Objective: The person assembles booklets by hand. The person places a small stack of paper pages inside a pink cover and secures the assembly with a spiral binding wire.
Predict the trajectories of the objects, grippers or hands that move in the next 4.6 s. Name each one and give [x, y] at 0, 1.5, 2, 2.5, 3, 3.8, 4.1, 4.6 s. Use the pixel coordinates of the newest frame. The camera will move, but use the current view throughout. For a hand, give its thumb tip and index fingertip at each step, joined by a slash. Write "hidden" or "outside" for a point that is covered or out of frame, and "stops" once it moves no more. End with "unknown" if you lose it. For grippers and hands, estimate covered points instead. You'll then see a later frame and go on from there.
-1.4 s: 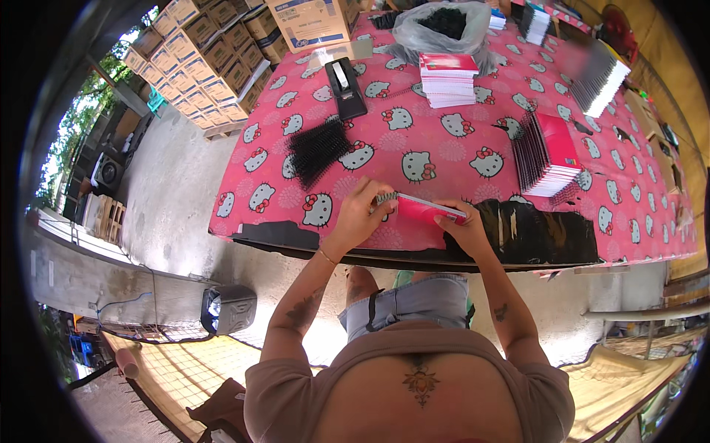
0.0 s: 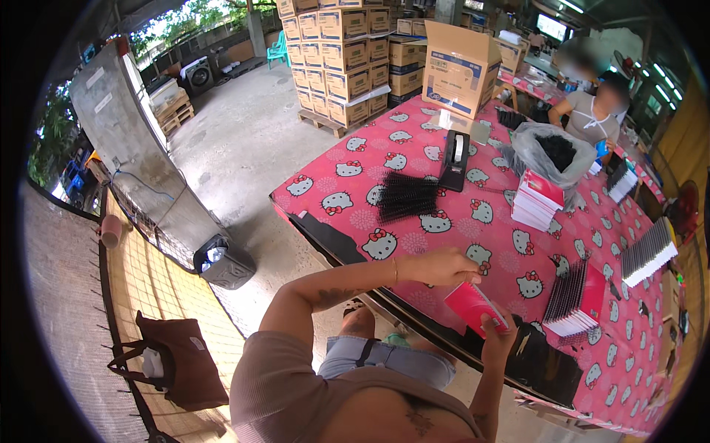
pink booklet: [477, 309] [468, 317] [473, 321] [464, 308] [462, 303] [461, 312] stops
left hand: [473, 282]/[470, 277] [471, 313]/[485, 271] [469, 307]/[478, 286] [459, 301]/[465, 287] [450, 295]/[455, 285] [462, 298]/[466, 279] [453, 299]/[457, 290] [463, 308]/[465, 261]
right hand: [484, 317]/[490, 305] [474, 317]/[477, 306] [477, 322]/[480, 311] [466, 317]/[469, 305] [465, 305]/[474, 290] [463, 318]/[471, 302] [460, 319]/[464, 303] [463, 312]/[467, 299]

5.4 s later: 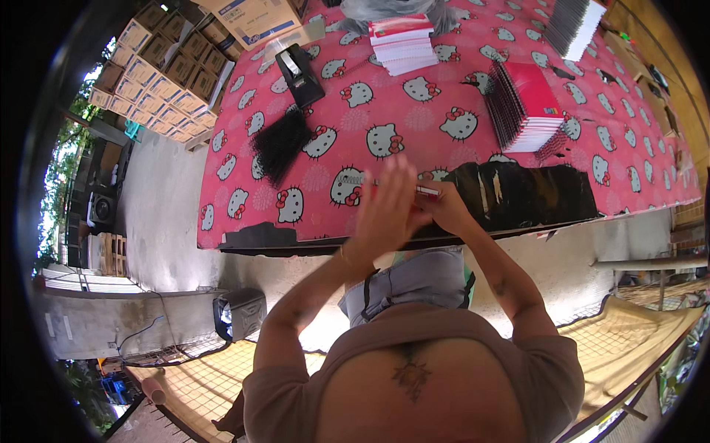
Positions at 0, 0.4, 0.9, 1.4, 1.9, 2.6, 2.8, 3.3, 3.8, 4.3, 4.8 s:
pink booklet: [419, 196] [388, 193] [416, 203] [419, 209] [537, 91] stops
black spiral binding wire: [366, 182] [389, 184] [394, 189] hidden hidden hidden hidden hidden hidden hidden hidden
stack of unbound pink booklets: [403, 44] [403, 44] [403, 44] [403, 44] [403, 44] [403, 44] [390, 44] [399, 46] [387, 49] [386, 49] [381, 57]
left hand: [428, 231]/[413, 183] [429, 231]/[414, 189] [420, 201]/[418, 189] [418, 206]/[421, 193] [543, 68]/[549, 40] [367, 29]/[353, 35] [349, 32]/[347, 43] [376, 32]/[377, 35] [364, 35]/[364, 40] [363, 35]/[365, 41] [356, 43]/[353, 49]
right hand: [414, 200]/[405, 181] [412, 208]/[405, 190] [437, 200]/[431, 188] [433, 197]/[439, 189] [553, 93]/[559, 67] [463, 75]/[469, 48] [414, 68]/[428, 51] [415, 70]/[429, 48] [419, 55]/[418, 59] [423, 57]/[423, 61] [419, 62]/[416, 65]

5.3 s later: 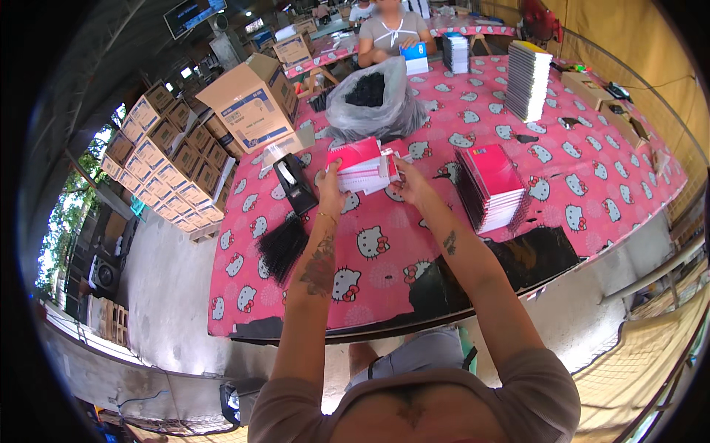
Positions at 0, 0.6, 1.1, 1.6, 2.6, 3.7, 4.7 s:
stack of unbound pink booklets: [362, 167] [366, 172] [384, 235] [393, 247] [395, 243] [395, 242] [391, 246]
left hand: [337, 160]/[330, 164] [341, 169]/[338, 164] [366, 247]/[359, 219] [386, 269]/[364, 227] [393, 273]/[386, 250] [393, 268]/[387, 245] [375, 265]/[360, 239]
right hand: [392, 155]/[391, 161] [403, 164]/[397, 171] [399, 252]/[423, 191] [404, 280]/[425, 214] [411, 275]/[411, 227] [423, 249]/[416, 236] [420, 249]/[412, 236]

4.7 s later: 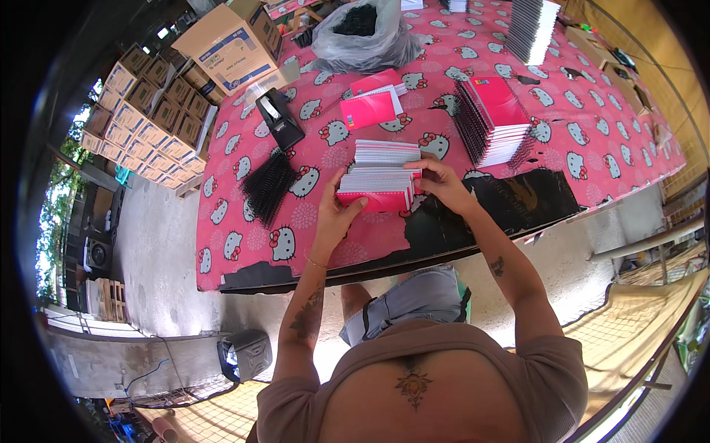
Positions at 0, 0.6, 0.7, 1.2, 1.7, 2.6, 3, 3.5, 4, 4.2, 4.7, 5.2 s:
left hand: [366, 200]/[348, 171] [361, 198]/[346, 173] [361, 199]/[346, 173] [357, 200]/[344, 180] [359, 202]/[342, 176] [339, 203]/[328, 188] [335, 204]/[325, 187] [339, 204]/[329, 188] [327, 209]/[319, 194] [323, 212]/[322, 196] [397, 205]/[406, 176] [368, 202]/[342, 154]
right hand: [414, 182]/[406, 168] [414, 184]/[405, 168] [413, 187]/[406, 168] [409, 184]/[407, 166] [402, 195]/[408, 165] [402, 193]/[408, 165] [403, 192]/[408, 165] [405, 191]/[409, 165] [404, 189]/[408, 166] [406, 189]/[409, 166] [414, 186]/[410, 168] [398, 215]/[410, 152]

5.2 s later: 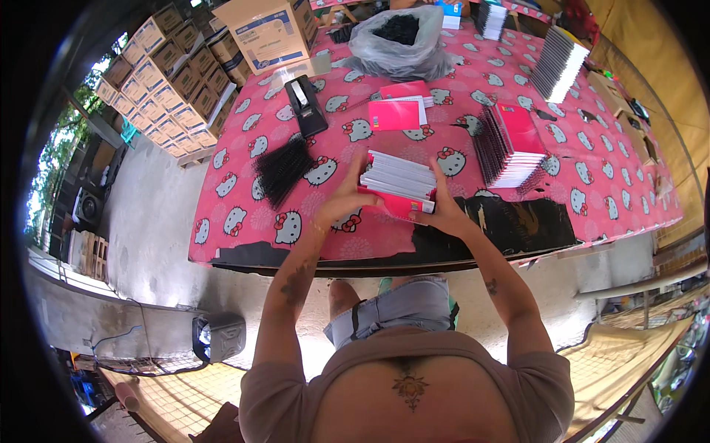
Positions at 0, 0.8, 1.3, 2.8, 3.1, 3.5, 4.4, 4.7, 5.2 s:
stack of unbound pink booklets: [398, 185] [393, 137] [402, 136] stops
pink booklet: hidden hidden [412, 195] [400, 205] [396, 218] [390, 220] [394, 224] stops
black spiral binding wire: hidden hidden hidden [353, 202] [359, 207] [357, 214] [369, 204] hidden hidden
left hand: [385, 201]/[368, 151] [400, 143]/[405, 131] [394, 194]/[403, 171] [363, 202]/[358, 194] [365, 213]/[362, 203] [366, 220]/[367, 208] [385, 228]/[359, 188] [391, 233]/[366, 191] [400, 240]/[378, 199]
right hand: [412, 218]/[434, 162] [423, 107]/[426, 115] [421, 198]/[428, 173] [410, 207]/[404, 197] [412, 218]/[405, 206] [407, 224]/[398, 210] [399, 222]/[393, 210] [394, 223]/[387, 211] [397, 229]/[389, 215]

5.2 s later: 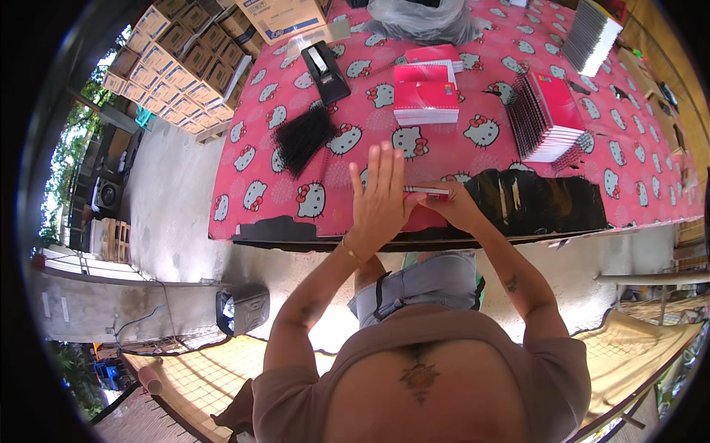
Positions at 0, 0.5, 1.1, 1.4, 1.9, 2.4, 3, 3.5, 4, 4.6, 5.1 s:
pink booklet: [424, 197] [432, 198] [431, 206] [435, 209] [453, 147] [562, 91] [556, 100] stops
black spiral binding wire: hidden hidden hidden [431, 194] [437, 168] hidden hidden hidden hidden hidden hidden
pink booklet: hidden hidden hidden hidden hidden hidden hidden [465, 175] [442, 185] [440, 184] [438, 191]
black spiral binding wire: hidden hidden hidden hidden hidden hidden hidden hidden hidden [389, 179] [404, 179]
left hand: [426, 214]/[403, 171] [438, 221]/[423, 175] [425, 199]/[424, 185] [431, 201]/[428, 190] [443, 178]/[441, 161] [536, 90]/[549, 84] [484, 98]/[490, 84] [445, 163]/[450, 147] [326, 143]/[314, 126] [400, 176]/[399, 165] [409, 180]/[406, 169]
right hand: [423, 202]/[414, 187] [423, 205]/[413, 190] [428, 206]/[422, 189] [451, 199]/[448, 192] [469, 182]/[483, 149] [558, 136]/[571, 95] [587, 148]/[607, 118] [468, 183]/[480, 151] [451, 189]/[450, 178] [451, 188]/[444, 175] [449, 192]/[442, 178]

